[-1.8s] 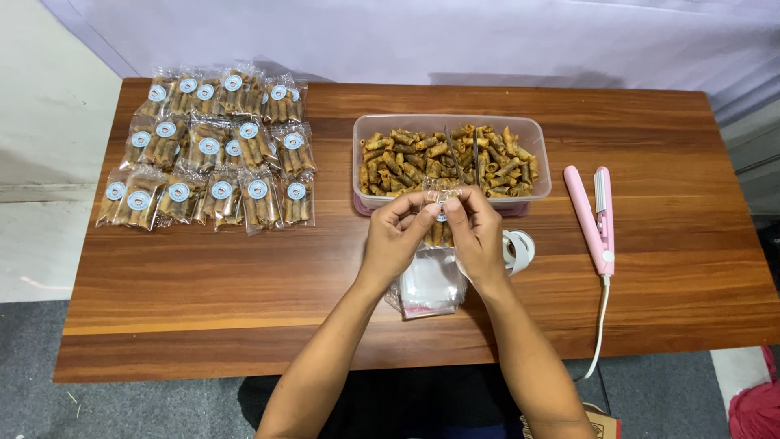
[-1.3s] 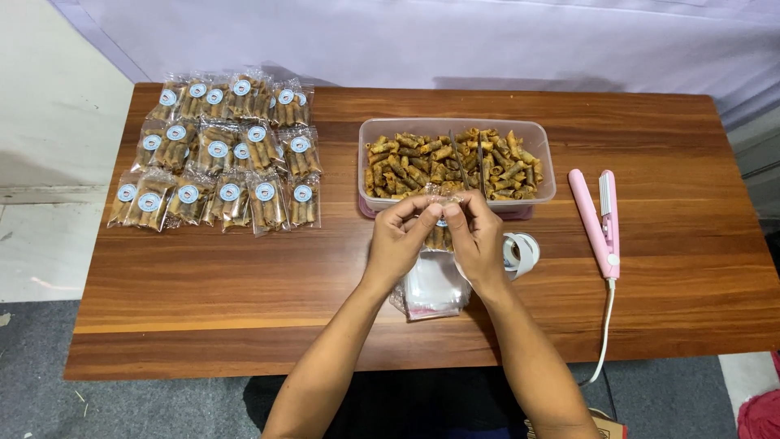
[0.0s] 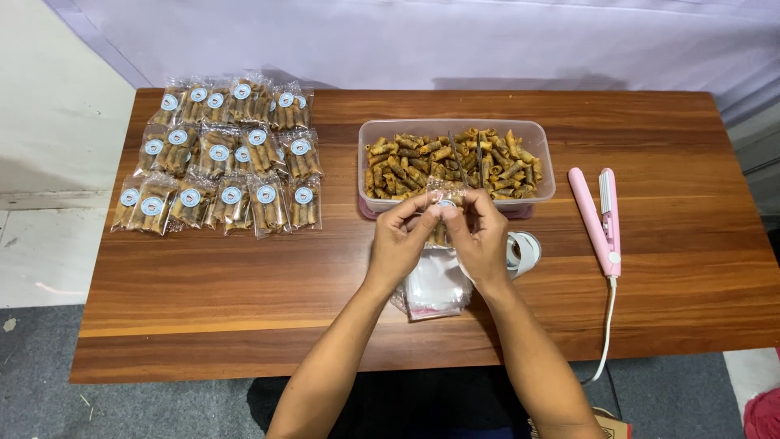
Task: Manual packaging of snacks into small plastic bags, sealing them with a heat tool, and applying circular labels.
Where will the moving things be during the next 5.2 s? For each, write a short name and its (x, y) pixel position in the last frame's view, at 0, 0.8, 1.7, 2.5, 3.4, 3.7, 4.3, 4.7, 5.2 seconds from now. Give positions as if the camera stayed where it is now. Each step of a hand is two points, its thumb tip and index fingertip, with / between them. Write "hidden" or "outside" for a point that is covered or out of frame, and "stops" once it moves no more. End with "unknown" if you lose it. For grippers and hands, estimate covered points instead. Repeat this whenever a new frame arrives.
filled snack packet with round blue label: (444, 215) (447, 220) (415, 186) (288, 149) stops
left hand: (438, 210)/(439, 193) (441, 211)/(440, 191) (408, 205)/(400, 169) (283, 185)/(274, 156) (346, 189)/(345, 161) (425, 233)/(432, 218) (448, 251)/(452, 242) (445, 248)/(450, 239) (430, 244)/(439, 238)
right hand: (441, 205)/(448, 209) (459, 200)/(451, 206) (422, 194)/(439, 170) (298, 151)/(308, 136) (348, 158)/(349, 144) (459, 191)/(463, 184) (616, 227)/(617, 224) (614, 223)/(620, 220) (485, 266)/(484, 267)

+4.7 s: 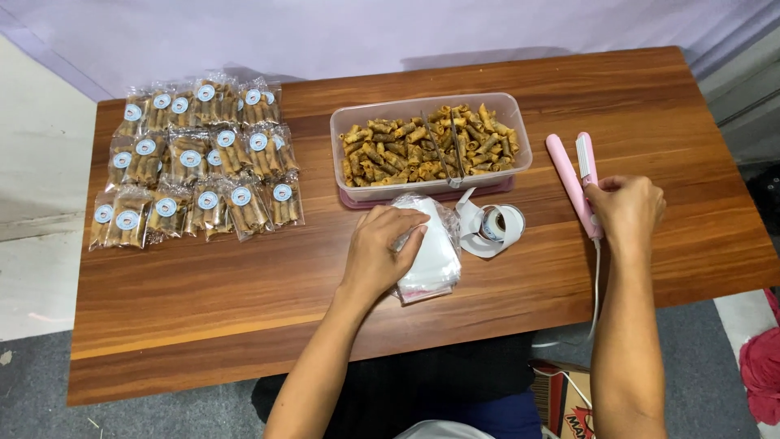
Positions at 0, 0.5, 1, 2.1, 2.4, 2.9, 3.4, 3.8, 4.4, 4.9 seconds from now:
small clear plastic bag: hidden hidden hidden (434, 213) (427, 190) (411, 165) (400, 159) (410, 160) (410, 160) (403, 158)
left hand: (424, 229)/(428, 220) (410, 228)/(418, 221) (407, 221)/(416, 216) (430, 235)/(429, 207) (412, 199)/(410, 185) (416, 169)/(414, 155) (372, 159)/(368, 153) (387, 158)/(383, 150) (388, 164)/(385, 160) (374, 157)/(376, 147)
right hand: (592, 187)/(598, 183) (466, 243)/(465, 244) (438, 266)/(426, 261) (452, 206)/(450, 200) (448, 176)/(450, 161) (416, 164)/(423, 133) (413, 177)/(412, 167) (433, 153)/(430, 137) (434, 144)/(431, 143) (429, 146)/(427, 136)

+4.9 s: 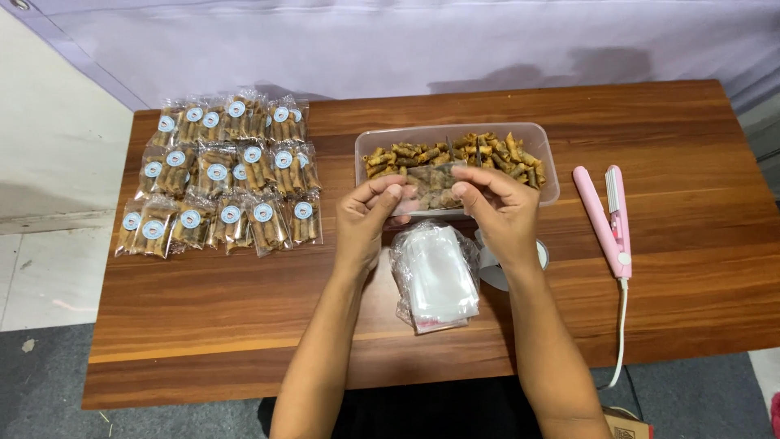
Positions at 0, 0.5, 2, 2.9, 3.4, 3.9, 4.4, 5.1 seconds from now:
small clear plastic bag: (429, 189) (415, 182) (401, 169) (402, 174) (401, 175) (405, 181) (410, 181) (427, 193)
metal tongs: (469, 177) (469, 177) (530, 139) (555, 150) (567, 148) (535, 153) (506, 160) (470, 179)
left hand: (399, 186)/(401, 175) (384, 180)/(384, 176) (373, 176)/(372, 170) (377, 177)/(377, 172) (378, 179)/(380, 175) (378, 178)/(379, 178) (381, 179)/(382, 176) (399, 190)/(398, 180)
right hand: (456, 180)/(455, 170) (490, 166)/(489, 160) (551, 144)/(568, 130) (583, 143)/(599, 131) (599, 141)/(607, 135) (579, 142)/(579, 137) (547, 144)/(546, 139) (504, 163)/(509, 150)

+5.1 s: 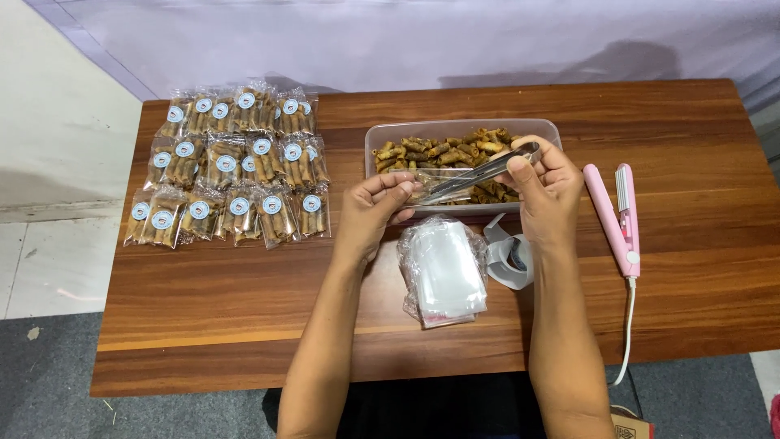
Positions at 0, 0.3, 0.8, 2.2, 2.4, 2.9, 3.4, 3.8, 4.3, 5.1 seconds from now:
small clear plastic bag: (436, 187) (436, 183) (435, 181) (417, 169) stops
metal tongs: (480, 173) (490, 168) (479, 172) (540, 145) (517, 143) (549, 143) (551, 143) (557, 144) (541, 150) (534, 154)
left hand: (409, 184)/(408, 174) (408, 183)/(407, 174) (407, 181)/(407, 174) (390, 172)/(387, 165) stops
right hand: (516, 158)/(521, 144) (525, 155)/(529, 142) (514, 159)/(521, 145) (567, 138)/(581, 124) (547, 140)/(560, 126) (574, 142)/(587, 132) (581, 137)/(591, 129) (594, 137)/(601, 131) (583, 140)/(586, 132) (574, 140)/(575, 132)

